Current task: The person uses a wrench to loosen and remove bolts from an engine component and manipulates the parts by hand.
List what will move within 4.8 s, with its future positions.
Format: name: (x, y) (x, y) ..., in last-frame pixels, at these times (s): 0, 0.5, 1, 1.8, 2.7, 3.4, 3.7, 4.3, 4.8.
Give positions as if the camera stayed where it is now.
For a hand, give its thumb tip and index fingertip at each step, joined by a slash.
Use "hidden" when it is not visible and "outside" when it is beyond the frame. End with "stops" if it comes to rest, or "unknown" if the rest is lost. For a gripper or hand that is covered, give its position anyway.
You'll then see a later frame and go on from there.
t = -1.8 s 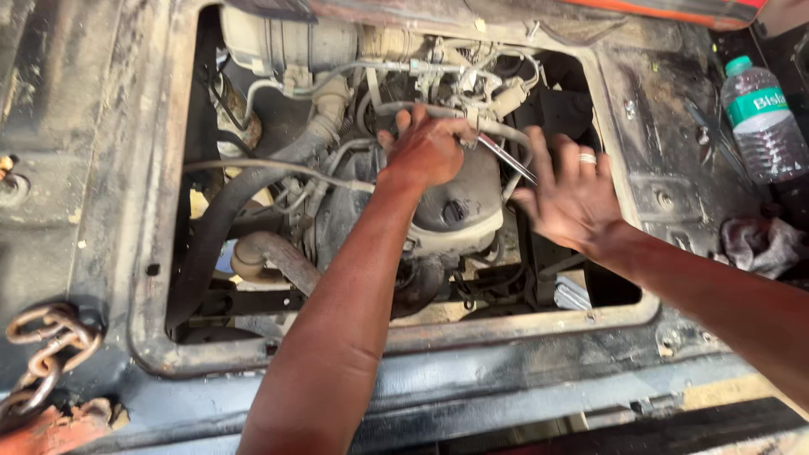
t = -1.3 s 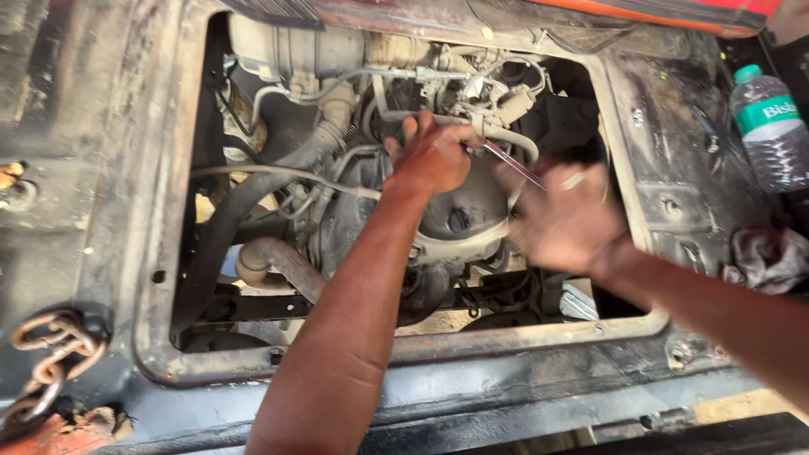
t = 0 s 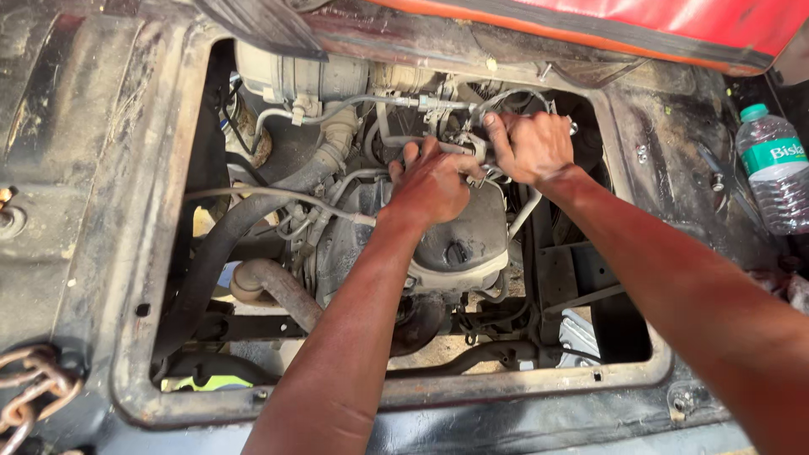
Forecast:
silver ring wrench: (528, 143) (547, 206) (494, 244) (534, 234) (512, 160) (489, 152) (490, 152) (489, 149) (484, 154)
left hand: (459, 193)/(482, 180) (453, 192)/(483, 164) (457, 196)/(484, 175) (455, 194)/(481, 179) (447, 141)/(442, 128) (450, 143)/(438, 138) (451, 147)/(440, 146) (449, 142)/(430, 132) (448, 143)/(429, 134)
right hand: (486, 122)/(502, 134) (490, 158)/(496, 174) (487, 180)/(481, 204) (492, 181)/(487, 188) (489, 177)/(496, 167) (486, 173)/(482, 158) (482, 176)/(487, 158) (494, 174)/(489, 164) (491, 178)/(479, 162)

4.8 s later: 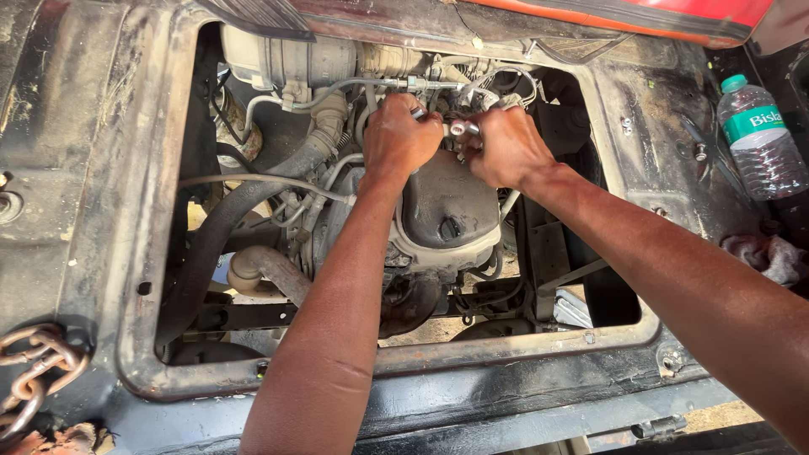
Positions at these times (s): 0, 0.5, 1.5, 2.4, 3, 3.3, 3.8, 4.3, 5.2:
silver ring wrench: (473, 129) (481, 120) (469, 126) (482, 127) (469, 134) (483, 123) (481, 118) (725, 156) (548, 177)
right hand: (480, 153)/(468, 138) (478, 150)/(470, 141) (477, 155)/(480, 149) (482, 150)/(492, 149) (477, 154)/(487, 151) (481, 155)/(475, 148) (480, 152)/(478, 144) (664, 137)/(662, 138) (470, 141)/(494, 162)

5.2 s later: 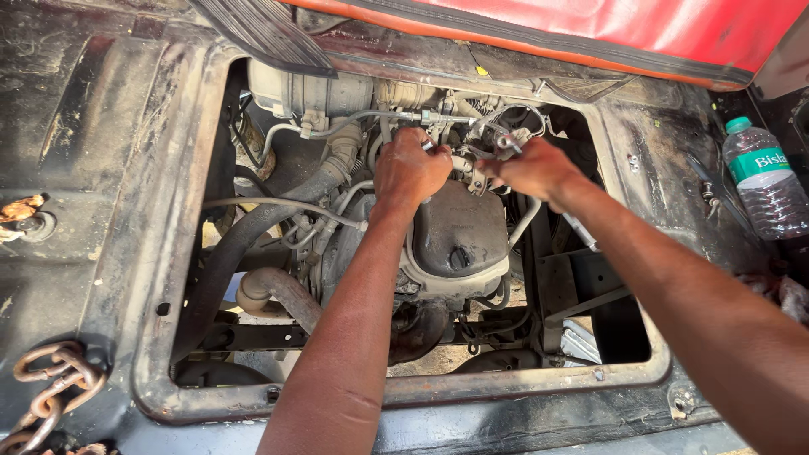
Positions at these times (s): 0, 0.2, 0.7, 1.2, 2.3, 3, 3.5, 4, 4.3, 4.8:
silver ring wrench: (556, 205) (536, 219) (554, 215) (553, 267) (545, 272) (553, 288) (552, 296) (549, 296) (550, 305) (553, 305)
grey ring-shaped engine shroud: (459, 284) (459, 284) (459, 284) (459, 284) (464, 288) (463, 284) (467, 285) (469, 293) (473, 296) (474, 300)
left hand: (445, 149)/(421, 140) (446, 149)/(421, 137) (445, 148)/(419, 137) (411, 169)/(397, 167) (408, 206)/(407, 197) (407, 207)/(409, 200) (404, 210)/(410, 201) (395, 229)/(398, 218) (404, 242)/(384, 221) (402, 243)/(391, 229)
right hand: (480, 168)/(503, 188) (483, 165)/(486, 175) (497, 155)/(499, 174) (515, 214)/(507, 235) (513, 209)/(514, 237) (513, 234)/(512, 230) (525, 250)/(519, 243) (518, 236)/(516, 255) (520, 232)/(523, 255) (521, 244)/(520, 257)

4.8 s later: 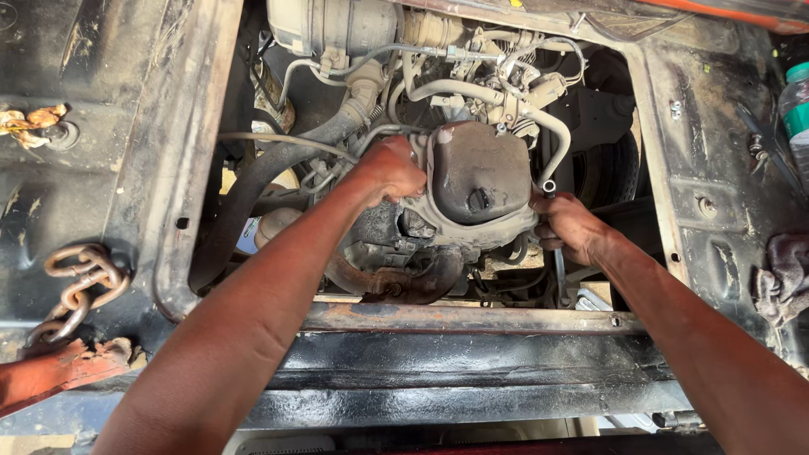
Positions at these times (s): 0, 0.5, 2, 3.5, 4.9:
silver ring wrench: (557, 259) (557, 259) (530, 256) (581, 170) (642, 112)
grey ring-shaped engine shroud: (478, 234) (476, 233) (472, 230) (523, 113) (585, 85)
left hand: (415, 188)/(405, 175) (400, 204)/(402, 203) (409, 211)/(405, 196) (442, 107)/(439, 116) (453, 132)/(425, 130)
right hand: (531, 199)/(529, 211) (532, 200)/(524, 213) (523, 210)/(508, 236) (606, 72)/(606, 88) (680, 2)/(674, 17)

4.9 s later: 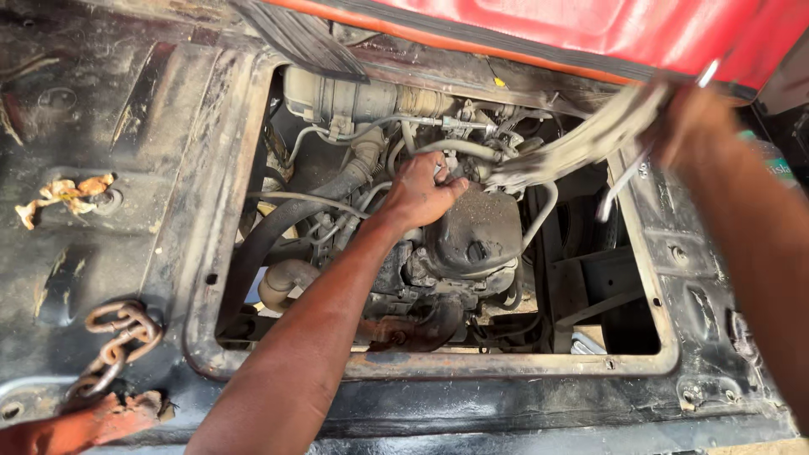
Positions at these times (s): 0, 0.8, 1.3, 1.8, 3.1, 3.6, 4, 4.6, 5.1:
silver ring wrench: (638, 164) (632, 42) (558, 107) (505, 153) hidden hidden (523, 173) (558, 226) (522, 229)
grey ring-shaped engine shroud: (584, 142) (559, 137) (588, 154) (564, 145) (685, 44) (701, 119) stops
left hand: (464, 186)/(437, 184) (455, 194)/(439, 182) (446, 196)/(437, 186) (442, 203)/(435, 194) (450, 196)/(437, 186) (442, 194)/(442, 176) (434, 193)/(440, 180) (421, 203)/(440, 188) (429, 199)/(439, 190)
right hand: (664, 70)/(660, 83) (585, 61)/(638, 57) (483, 160)/(517, 169) (508, 176)/(523, 162) (704, 74)/(733, 55) (553, 143)/(560, 143) (522, 173)/(530, 169) (523, 198)/(514, 194) (499, 179)/(491, 183)

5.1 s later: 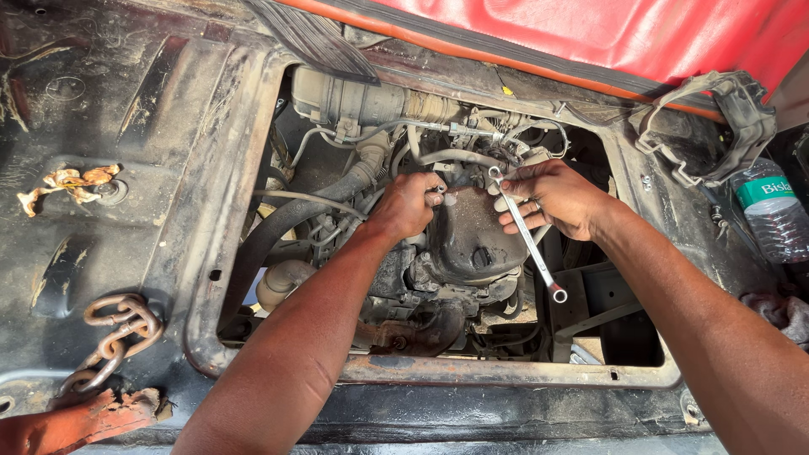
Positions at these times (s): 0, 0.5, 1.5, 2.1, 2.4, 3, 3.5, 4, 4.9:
silver ring wrench: (526, 235) (573, 167) (600, 223) (504, 230) (488, 237) (471, 222) (477, 220) stops
left hand: (431, 203)/(441, 194) (434, 201)/(440, 192) (437, 203)/(440, 192) (434, 203)/(435, 194) (435, 203)/(437, 193) (432, 208)/(436, 196) (438, 200)/(442, 180) (438, 188)/(440, 187) (439, 186)/(440, 185)
right hand: (504, 183)/(495, 188) (554, 125)/(538, 153) (602, 220)/(593, 224) (498, 219)/(495, 229) (481, 225)/(479, 234) (471, 225)/(496, 245) (485, 225)/(505, 212) (499, 250)/(501, 237) (486, 234)/(517, 253)

